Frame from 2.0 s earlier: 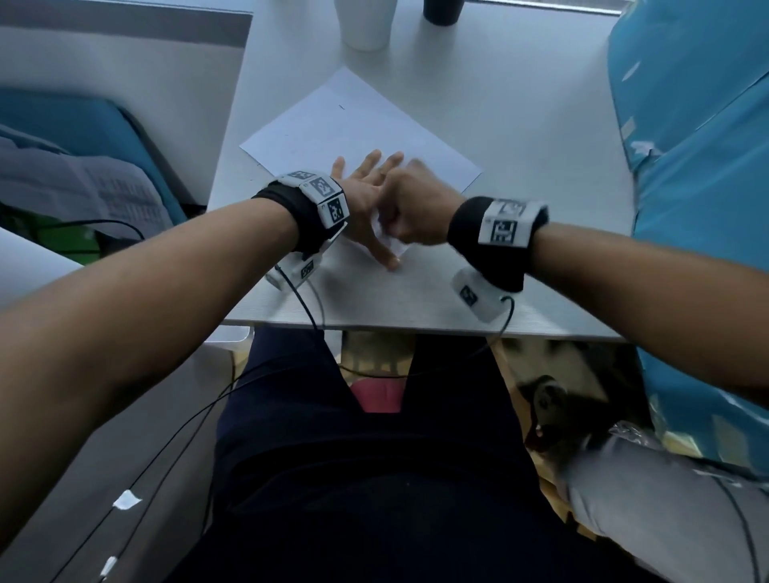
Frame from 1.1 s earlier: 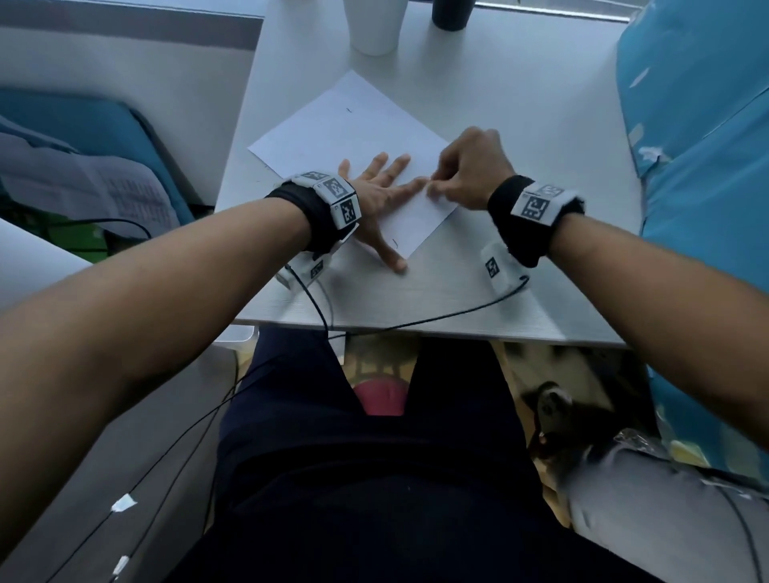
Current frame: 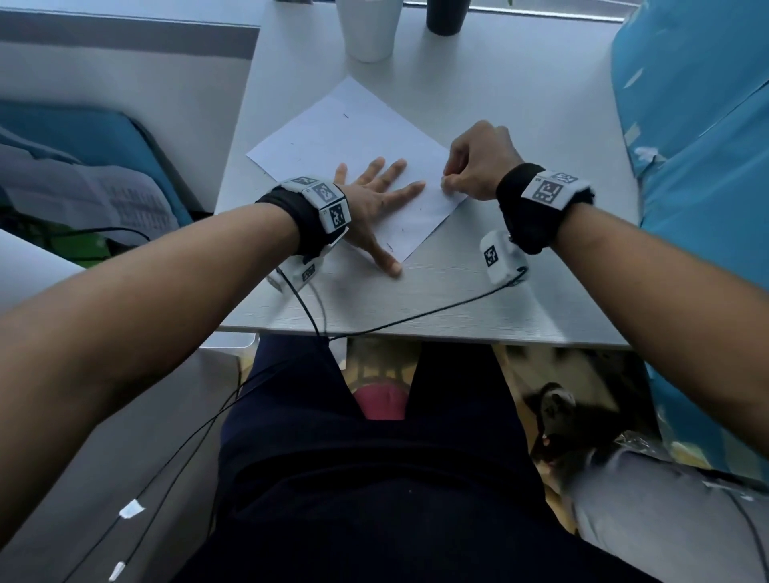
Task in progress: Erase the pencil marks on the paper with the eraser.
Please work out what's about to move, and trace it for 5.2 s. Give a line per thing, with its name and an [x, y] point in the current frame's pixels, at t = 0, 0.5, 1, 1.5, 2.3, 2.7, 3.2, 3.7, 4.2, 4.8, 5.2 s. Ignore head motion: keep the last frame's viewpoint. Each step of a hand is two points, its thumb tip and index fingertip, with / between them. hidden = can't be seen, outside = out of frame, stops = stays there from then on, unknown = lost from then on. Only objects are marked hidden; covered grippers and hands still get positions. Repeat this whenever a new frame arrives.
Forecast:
white sheet of paper: [362, 159] [369, 172] [369, 174] [362, 164] [365, 166] [367, 164] [398, 179] [403, 192] [398, 194] [401, 183] [402, 183]
left hand: [400, 276]/[421, 182] [444, 262]/[461, 219] [421, 261]/[437, 220] [387, 267]/[393, 183] [389, 270]/[393, 184] [385, 271]/[392, 187] [354, 246]/[360, 175] [354, 264]/[355, 162] [354, 264]/[345, 151] stops
right hand: [446, 180]/[448, 178] [454, 182]/[449, 180] [455, 181]/[448, 182] [415, 203]/[413, 204] [404, 222]/[401, 223] [391, 237]/[389, 239] [425, 229]/[424, 229] [346, 211]/[341, 206] [345, 181]/[348, 185] [360, 234]/[365, 233] [367, 241]/[369, 237]

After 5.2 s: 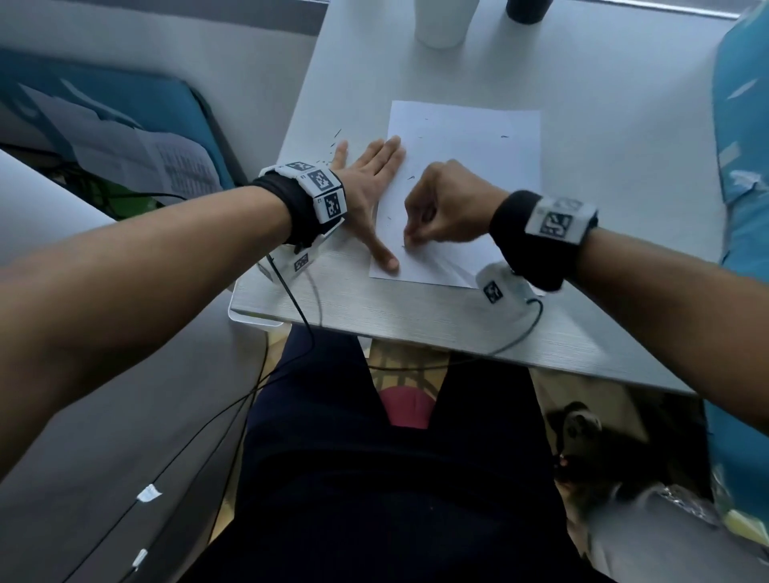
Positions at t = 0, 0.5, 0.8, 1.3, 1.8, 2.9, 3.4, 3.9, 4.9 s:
white sheet of paper: [461, 186] [460, 206] [462, 189] [462, 189] [468, 170] [425, 170] [432, 170] stops
left hand: [401, 269]/[401, 146] [401, 271]/[402, 146] [396, 278]/[401, 145] [394, 275]/[401, 145] [425, 216]/[394, 182] [418, 226]/[469, 143] [419, 228]/[477, 138] [420, 230]/[476, 137] [417, 231]/[487, 142]
right hand: [416, 244]/[419, 240] [407, 199]/[411, 194] [399, 248]/[403, 250] [422, 233]/[427, 228] [483, 223]/[480, 219] [499, 156]/[497, 156] [490, 144]/[494, 146] [450, 203]/[456, 205] [472, 189]/[479, 190]

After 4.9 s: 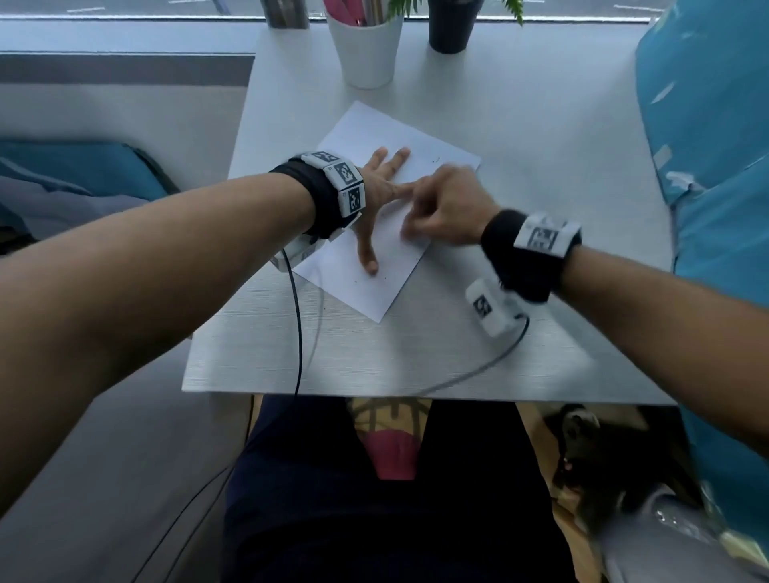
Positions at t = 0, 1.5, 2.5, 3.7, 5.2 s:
left hand: [369, 277]/[427, 177] [361, 312]/[411, 209] [363, 321]/[411, 204] [361, 307]/[399, 191] [380, 261]/[420, 154]
right hand: [417, 229]/[424, 229] [430, 210]/[431, 210] [399, 270]/[404, 271] [390, 247]/[389, 243] [429, 206]/[429, 201]

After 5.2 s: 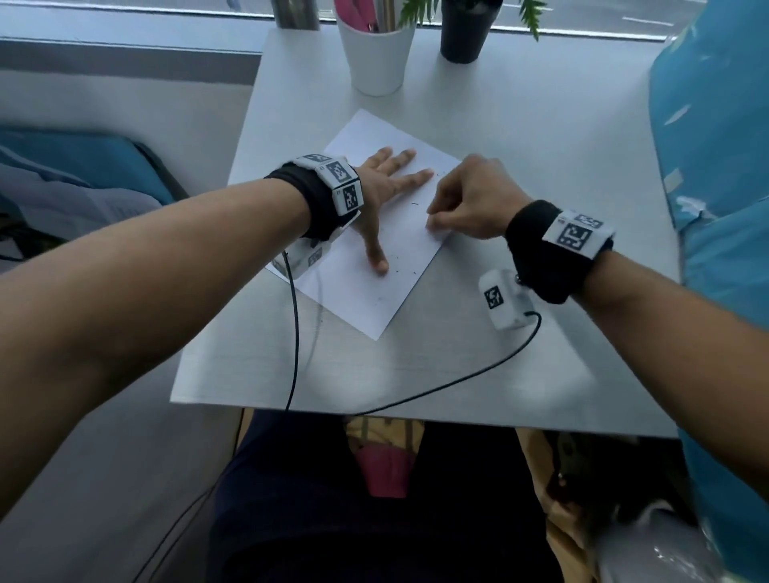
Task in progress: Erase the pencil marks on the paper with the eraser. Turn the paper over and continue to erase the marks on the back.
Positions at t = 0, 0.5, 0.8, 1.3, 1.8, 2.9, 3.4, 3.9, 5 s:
white sheet of paper: [379, 219] [375, 221] [371, 181] [337, 97] [324, 85] [586, 72] [584, 147] [458, 224] [446, 220]
left hand: [382, 277]/[427, 171] [373, 242]/[340, 159] [346, 177]/[295, 107] [252, 85]/[247, 82] [219, 72]/[206, 102] [432, 247]/[434, 216] [400, 293]/[400, 237] [438, 283]/[444, 233] [462, 322]/[482, 267]
right hand: [435, 224]/[435, 218] [449, 178]/[456, 173] [431, 113]/[437, 105] outside outside [636, 121]/[647, 111] [600, 180]/[614, 172] [499, 241]/[508, 233] [501, 263]/[497, 258]

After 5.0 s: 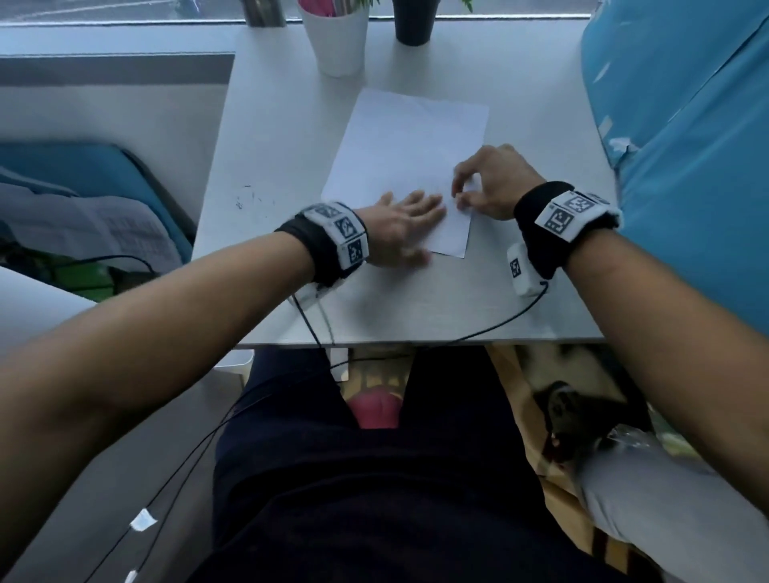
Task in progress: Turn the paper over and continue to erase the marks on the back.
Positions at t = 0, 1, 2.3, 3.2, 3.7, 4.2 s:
small white eraser: [470, 187] [452, 187] hidden hidden hidden hidden
left hand: [429, 255]/[443, 207] [435, 243]/[436, 199] [378, 205]/[356, 118] [378, 203]/[358, 119] [406, 183]/[375, 132] [382, 234]/[379, 147]
right hand: [459, 201]/[456, 198] [449, 196]/[448, 193] [365, 130]/[367, 125] [411, 152]/[412, 148] [428, 164]/[426, 162] [396, 165]/[396, 160]

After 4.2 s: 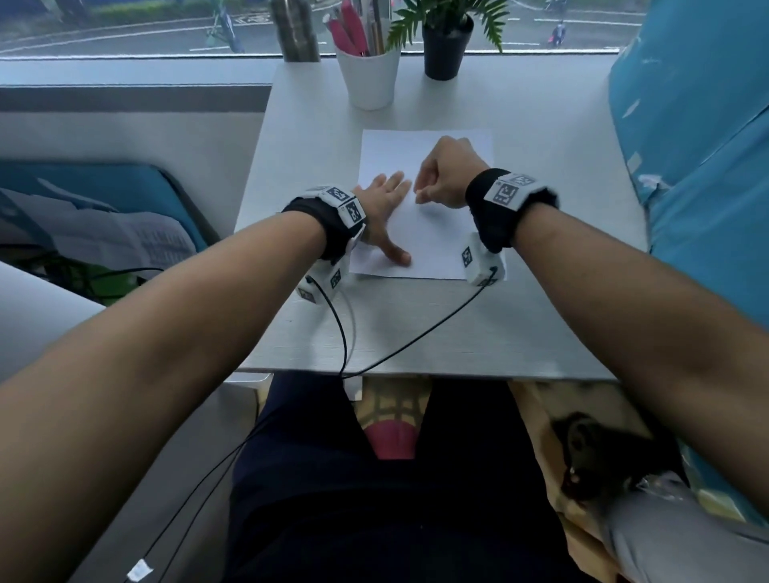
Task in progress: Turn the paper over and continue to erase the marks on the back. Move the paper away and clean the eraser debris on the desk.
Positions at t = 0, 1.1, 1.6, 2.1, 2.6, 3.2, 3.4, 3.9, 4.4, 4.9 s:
white sheet of paper: [425, 204] [425, 202] [430, 209] [425, 206] [420, 210] [422, 210] [423, 211] [432, 210] [468, 188] [482, 186]
small white eraser: hidden hidden hidden hidden [480, 186] [479, 187] [479, 188] [461, 216] [489, 212] [493, 225]
left hand: [406, 264]/[405, 179] [446, 290]/[458, 234] [425, 260]/[440, 183] [430, 261]/[440, 182] [410, 243]/[445, 184] [475, 284]/[472, 227] [451, 257]/[447, 213] [373, 229]/[341, 186] [474, 324]/[494, 277] [427, 329]/[439, 271]
right hand: [422, 198]/[422, 193] [473, 201]/[470, 199] [474, 194]/[474, 191] [434, 212]/[435, 208] [472, 195]/[471, 194] [477, 193]/[474, 197] [479, 193]/[474, 197] [459, 214]/[456, 214] [487, 218]/[482, 220] [490, 227]/[486, 228]

